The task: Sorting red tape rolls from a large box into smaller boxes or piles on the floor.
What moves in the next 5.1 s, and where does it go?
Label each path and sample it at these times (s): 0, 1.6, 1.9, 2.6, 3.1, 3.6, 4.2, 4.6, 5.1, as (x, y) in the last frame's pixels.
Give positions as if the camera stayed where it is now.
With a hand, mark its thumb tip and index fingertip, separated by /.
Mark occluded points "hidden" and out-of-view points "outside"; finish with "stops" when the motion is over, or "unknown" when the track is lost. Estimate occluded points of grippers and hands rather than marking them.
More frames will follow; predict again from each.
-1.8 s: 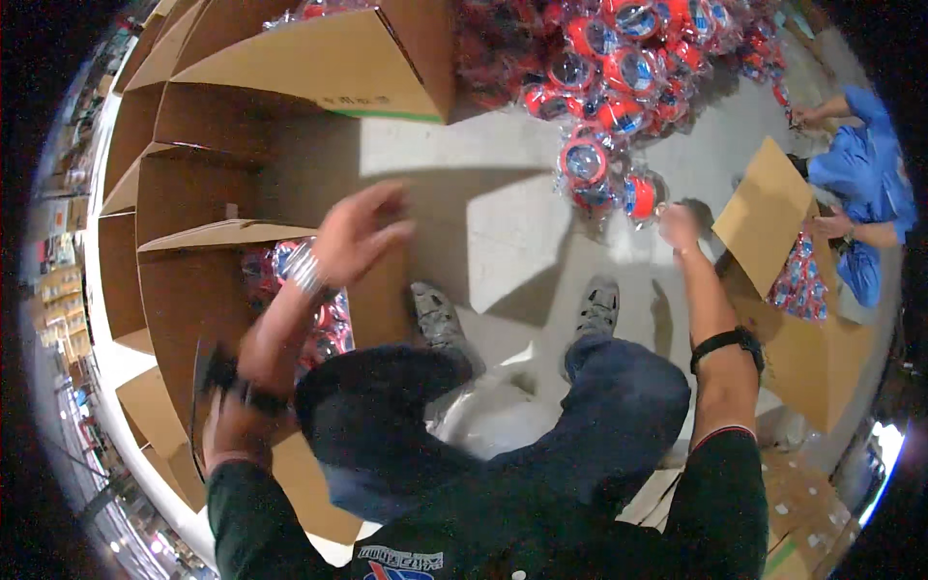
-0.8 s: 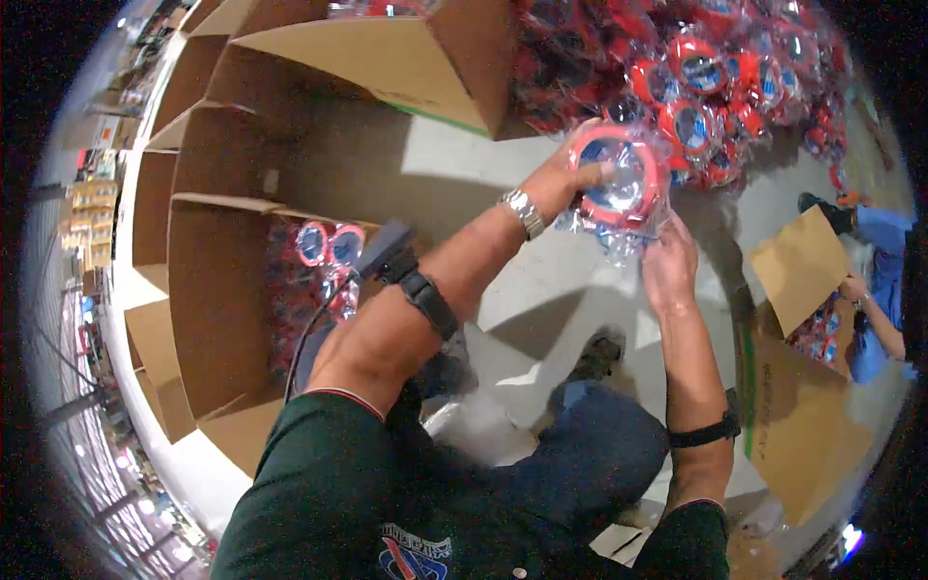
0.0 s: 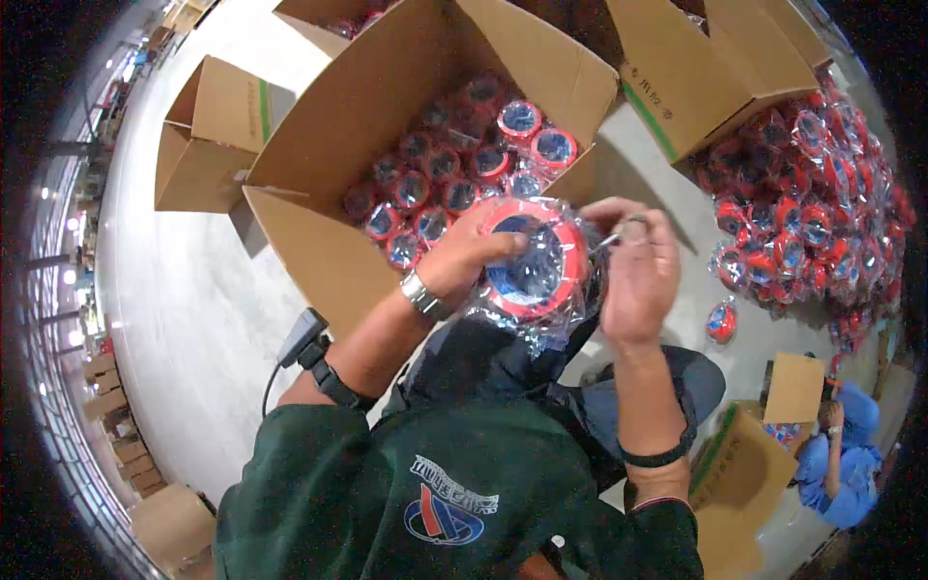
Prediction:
wrapped red tape roll: (722, 320) (722, 320) (722, 320) (724, 318) (712, 328) (716, 315) (722, 297) stops
wrapped red tape roll: hidden hidden (709, 263) (709, 263) (711, 301) (722, 231) (542, 171) (526, 193) hidden
left hand: (533, 241)/(545, 215) (440, 118)/(443, 126) (437, 118)/(444, 120) (688, 251)/(699, 235) (712, 286)/(707, 284) (721, 220)/(732, 196) (517, 174)/(513, 133) (503, 187)/(494, 170) (678, 219)/(702, 191)
right hand: (633, 224)/(612, 219) (735, 404)/(726, 403) (718, 354)/(713, 355) (718, 322)/(718, 325) (719, 330)/(715, 332) (741, 260)/(739, 244) (728, 187)/(722, 185) (750, 292)/(744, 286) (734, 322)/(731, 322)

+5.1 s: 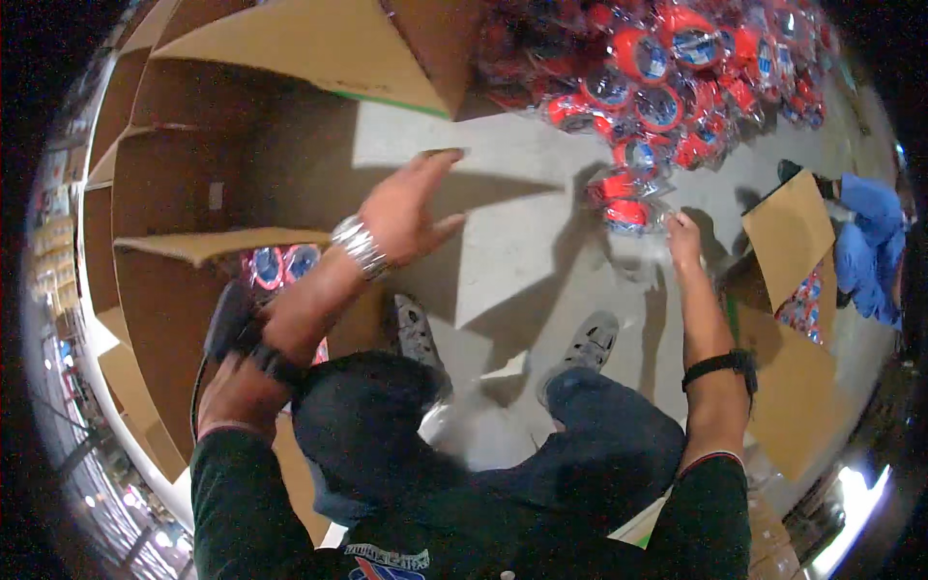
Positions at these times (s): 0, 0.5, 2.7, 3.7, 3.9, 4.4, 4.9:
wrapped red tape roll: (626, 216) (596, 204) (274, 310) hidden hidden hidden hidden
wrapped red tape roll: hidden hidden hidden (559, 147) (520, 182) (330, 401) (313, 513)
wrapped red tape roll: hidden hidden hidden (558, 98) (593, 156) (575, 161) (556, 166)
left hand: (456, 227)/(458, 155) (599, 213)/(593, 175) (296, 304)/(301, 303) (561, 129)/(553, 115) (503, 167)/(508, 141) (287, 400)/(285, 341) (285, 501)/(246, 446)
right hand: (662, 216)/(659, 218) (632, 201)/(626, 202) (668, 234)/(665, 226) (587, 94)/(592, 101) (625, 155)/(617, 157) (406, 370)/(391, 348) (310, 522)/(295, 502)

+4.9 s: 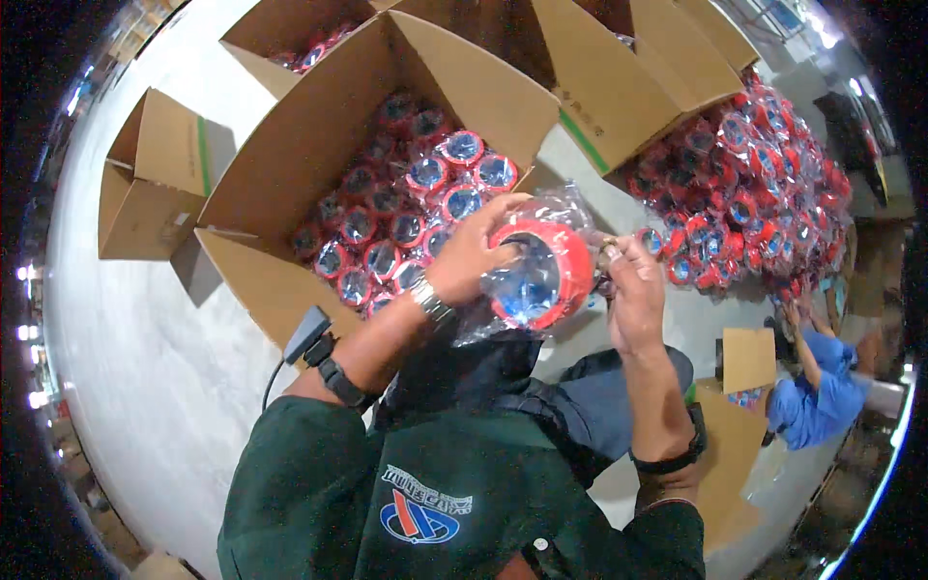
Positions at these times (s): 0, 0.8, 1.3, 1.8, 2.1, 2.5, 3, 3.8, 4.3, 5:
wrapped red tape roll: (539, 273) (507, 282) (533, 293) (544, 301) (560, 321) (372, 163) hidden hidden hidden hidden
wrapped red tape roll: (655, 239) (655, 239) (655, 239) (655, 239) (655, 239) (655, 239) (655, 239) (638, 240) (654, 205) (516, 213)
left hand: (516, 253)/(523, 198) (494, 283)/(505, 239) (510, 278)/(514, 239) (518, 294)/(531, 246) (537, 328)/(572, 288) (360, 163)/(352, 136) (380, 187)/(373, 197) (631, 238)/(619, 223) (648, 195)/(648, 191) (504, 198)/(499, 160)
right hand: (606, 244)/(587, 235) (545, 262)/(541, 255) (569, 296)/(571, 285) (609, 273)/(609, 277) (587, 254)/(580, 259) (691, 204)/(685, 201) (699, 329)/(697, 325) (650, 232)/(650, 237) (695, 232)/(687, 224) (542, 207)/(545, 197)

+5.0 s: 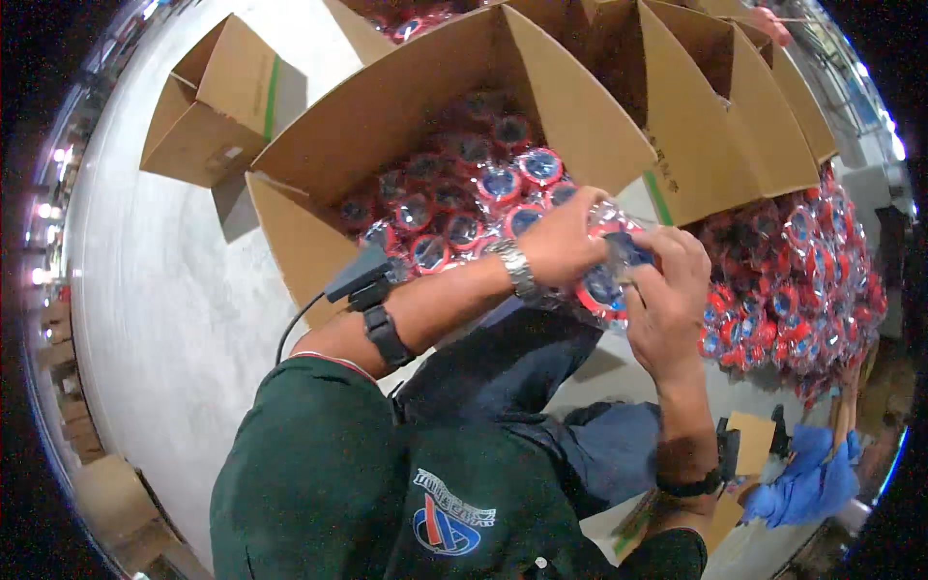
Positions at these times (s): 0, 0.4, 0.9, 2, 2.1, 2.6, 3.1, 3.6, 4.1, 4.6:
wrapped red tape roll: (609, 273) (619, 314) (417, 118) hidden hidden hidden hidden hidden hidden hidden
wrapped red tape roll: hidden hidden hidden hidden hidden (800, 228) (800, 228) (800, 228) (787, 228) (789, 274)
left hand: (597, 249)/(602, 206) (593, 311)/(644, 245) (406, 132)/(404, 137) (422, 303)/(427, 297) (362, 346)/(368, 345) (421, 386)/(425, 385) (523, 280)/(526, 270) (762, 265)/(760, 240) (792, 238)/(776, 209) (792, 271)/(789, 246)
right hand: (639, 281)/(645, 272) (647, 247)/(636, 251) (735, 375)/(744, 366) (610, 456)/(603, 450) (602, 467)/(594, 462) (628, 467)/(618, 465) (657, 447)/(649, 443) (787, 379)/(785, 378) (799, 251)/(798, 249) (818, 299)/(819, 296)

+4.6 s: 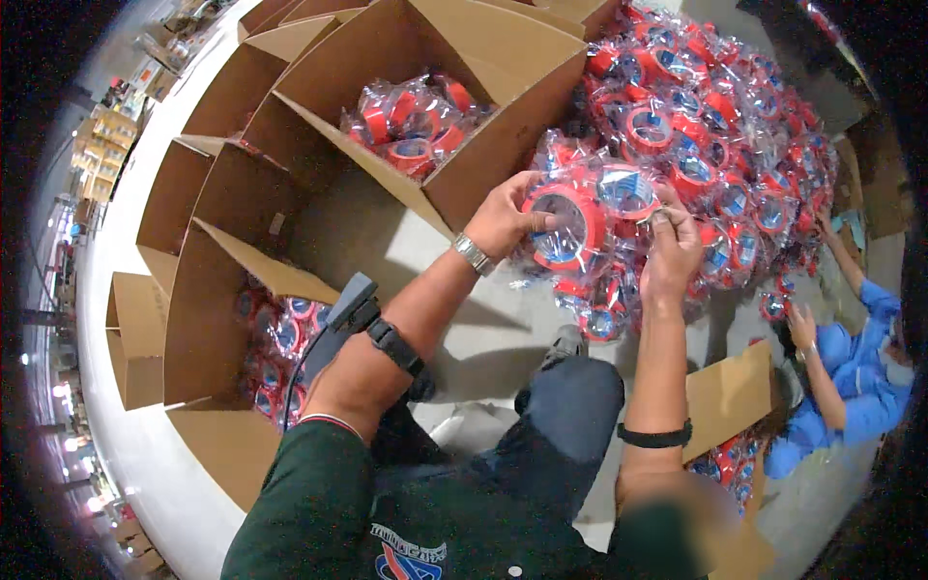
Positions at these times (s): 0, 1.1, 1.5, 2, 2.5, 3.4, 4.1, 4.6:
wrapped red tape roll: (563, 229) (348, 445) (299, 445) (302, 443) (339, 507) (325, 386) hidden hidden
wrapped red tape roll: (628, 191) hidden hidden hidden hidden (443, 315) (490, 301) (527, 291)
left hand: (557, 225)/(547, 188) (317, 480)/(301, 416) (290, 442)/(271, 389) (299, 436)/(281, 383) (311, 510)/(274, 482) (319, 383)/(307, 387) (454, 313)/(445, 299) (505, 266)/(511, 257)
right hand: (658, 214)/(657, 207) (386, 391)/(375, 365) (364, 386)/(365, 383) (311, 459)/(301, 460) (322, 470)/(340, 459) (624, 292)/(622, 287) (594, 304)/(592, 305) (568, 286)/(566, 283)

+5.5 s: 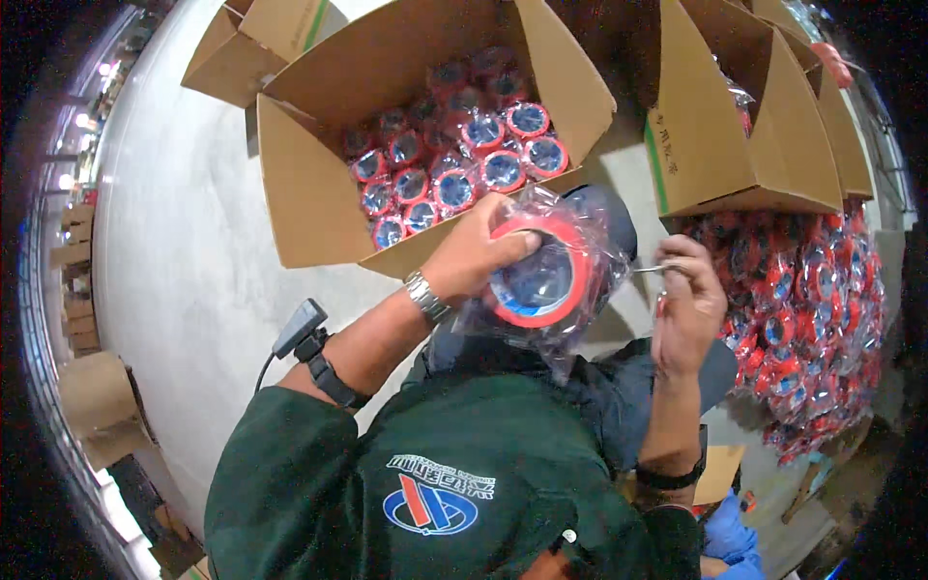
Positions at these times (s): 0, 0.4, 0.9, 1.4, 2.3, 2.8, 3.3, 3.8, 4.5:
wrapped red tape roll: (536, 271) (554, 290) (519, 179) (422, 166) hidden hidden hidden hidden hidden
wrapped red tape roll: hidden hidden hidden hidden hidden (765, 264) (696, 254) (601, 267) (607, 343)
wrapped red tape roll: hidden hidden hidden hidden (750, 296) (747, 284) (713, 249) (635, 198) (635, 198)
left hand: (540, 240)/(530, 211) (539, 267)/(546, 204) (482, 184)/(481, 128) (443, 177)/(433, 177) (754, 269)/(742, 270) (774, 253)/(772, 244) (675, 209)/(691, 202) (593, 269)/(604, 213) (578, 348)/(632, 296)
right hand: (658, 274)/(656, 269) (622, 277)/(621, 272) (700, 228)/(692, 222) (777, 346)/(773, 342) (779, 288)/(776, 288) (797, 296)/(795, 290) (772, 260)/(770, 260) (637, 268)/(642, 263) (634, 284)/(630, 287)

